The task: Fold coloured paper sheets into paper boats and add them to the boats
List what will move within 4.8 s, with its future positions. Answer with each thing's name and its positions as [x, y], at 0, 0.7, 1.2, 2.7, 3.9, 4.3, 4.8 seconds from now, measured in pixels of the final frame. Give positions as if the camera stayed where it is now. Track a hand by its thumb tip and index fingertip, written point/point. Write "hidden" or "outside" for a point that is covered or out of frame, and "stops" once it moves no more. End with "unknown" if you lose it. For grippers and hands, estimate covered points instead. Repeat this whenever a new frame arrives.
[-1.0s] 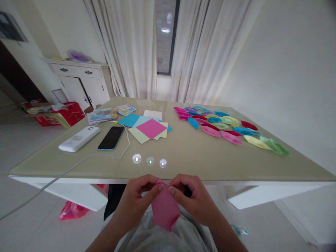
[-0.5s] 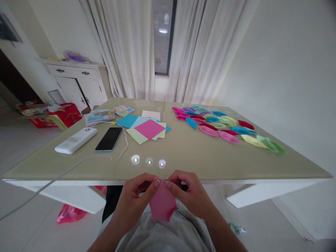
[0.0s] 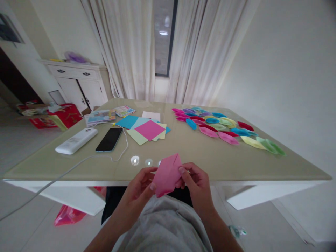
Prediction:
folded pink paper sheet: [167, 176] [165, 178] [164, 177] [167, 174] [160, 182] [160, 180] [162, 170]
left hand: [156, 181]/[159, 170] [153, 184]/[151, 169] [146, 179]/[145, 167] [146, 185]/[151, 178] [146, 195]/[153, 187] [146, 192]/[145, 194] [138, 177]/[143, 174]
right hand: [180, 167]/[178, 173] [178, 171]/[178, 183] [174, 173]/[173, 185] [180, 169]/[178, 160] [172, 188]/[170, 183] [178, 180]/[171, 178] [179, 185]/[171, 173]

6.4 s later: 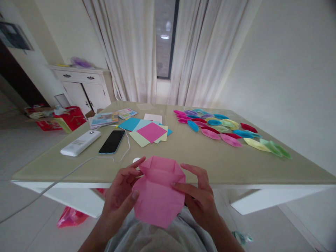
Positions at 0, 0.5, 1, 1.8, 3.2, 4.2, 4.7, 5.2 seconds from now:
folded pink paper sheet: [159, 192] [162, 189] [164, 189] [164, 193] [162, 178] [164, 181] [165, 187] [168, 193]
left hand: [137, 187]/[138, 174] [140, 183]/[140, 175] [142, 199]/[143, 173] [147, 201]/[148, 179] [148, 177]/[142, 168] [150, 187]/[150, 187] [152, 194]/[156, 194] [154, 199]/[160, 200]
right hand: [182, 186]/[173, 187] [183, 183]/[175, 181] [183, 181]/[176, 179] [180, 182]/[175, 181] [178, 183]/[175, 188] [177, 182]/[174, 187] [167, 203]/[166, 189] [166, 209]/[166, 198]

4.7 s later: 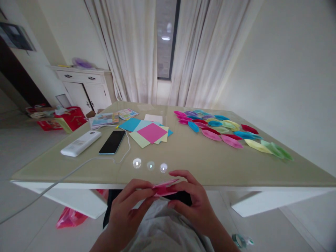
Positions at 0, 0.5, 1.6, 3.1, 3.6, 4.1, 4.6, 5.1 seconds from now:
folded pink paper sheet: [165, 188] [168, 195] [166, 195] [162, 207] [162, 189] [168, 191] [164, 183] [164, 185]
left hand: [153, 195]/[156, 195] [154, 201]/[160, 202] [158, 201]/[161, 199] [158, 194]/[161, 193] [144, 181]/[144, 180] [162, 197]/[161, 199] [158, 189]/[156, 196] [158, 191]/[156, 197]
right hand: [167, 204]/[166, 191] [166, 211]/[166, 200] [169, 200]/[169, 201] [168, 194]/[165, 193] [170, 189]/[172, 193] [176, 183]/[175, 183] [180, 185]/[180, 180] [182, 186]/[183, 175]

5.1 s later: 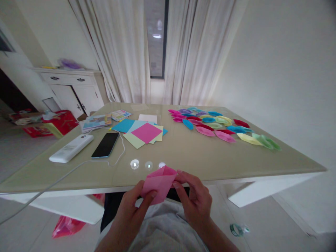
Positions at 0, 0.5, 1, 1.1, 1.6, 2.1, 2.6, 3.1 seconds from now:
folded pink paper sheet: [159, 184] [160, 186] [161, 189] [161, 189] [161, 189] [161, 189] [160, 190] [168, 181]
left hand: [153, 190]/[152, 197] [153, 191]/[155, 194] [158, 194]/[160, 194] [157, 194]/[160, 195] [157, 194]/[158, 196] [157, 194]/[159, 194] [156, 196]/[157, 195] [85, 158]/[83, 160]
right hand: [176, 184]/[177, 173] [172, 192]/[171, 177] [170, 191]/[169, 180] [171, 192]/[169, 180] [173, 191]/[171, 181] [171, 192]/[170, 183] [172, 187]/[171, 182] [179, 177]/[179, 173]

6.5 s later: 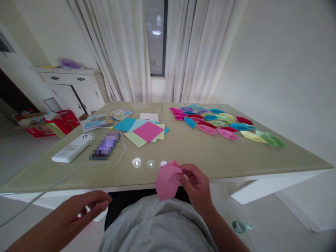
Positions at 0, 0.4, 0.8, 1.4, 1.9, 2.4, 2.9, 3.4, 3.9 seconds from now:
folded pink paper sheet: [168, 181] [162, 200] [164, 190] [167, 191] [162, 186] [162, 185] [161, 182] [162, 193] [163, 186]
right hand: [177, 174]/[177, 171] [165, 193]/[160, 191] [170, 189]/[167, 186] [172, 185]/[169, 183] [173, 184]/[168, 185] [170, 185]/[166, 187] [169, 186]/[164, 189] [167, 188]/[162, 190] [168, 187]/[166, 187]

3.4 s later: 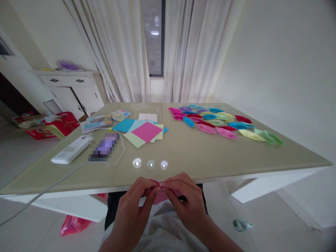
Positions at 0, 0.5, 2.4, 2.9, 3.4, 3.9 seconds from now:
folded pink paper sheet: [160, 193] [162, 186] [183, 174] [182, 173] [173, 168] [166, 168]
left hand: [155, 188]/[158, 191] [154, 187]/[155, 179] unknown
right hand: [165, 188]/[161, 189] [166, 187]/[165, 187] [188, 158]/[185, 161] [187, 159]/[185, 162] [189, 160]/[187, 164] [181, 167]/[182, 172]

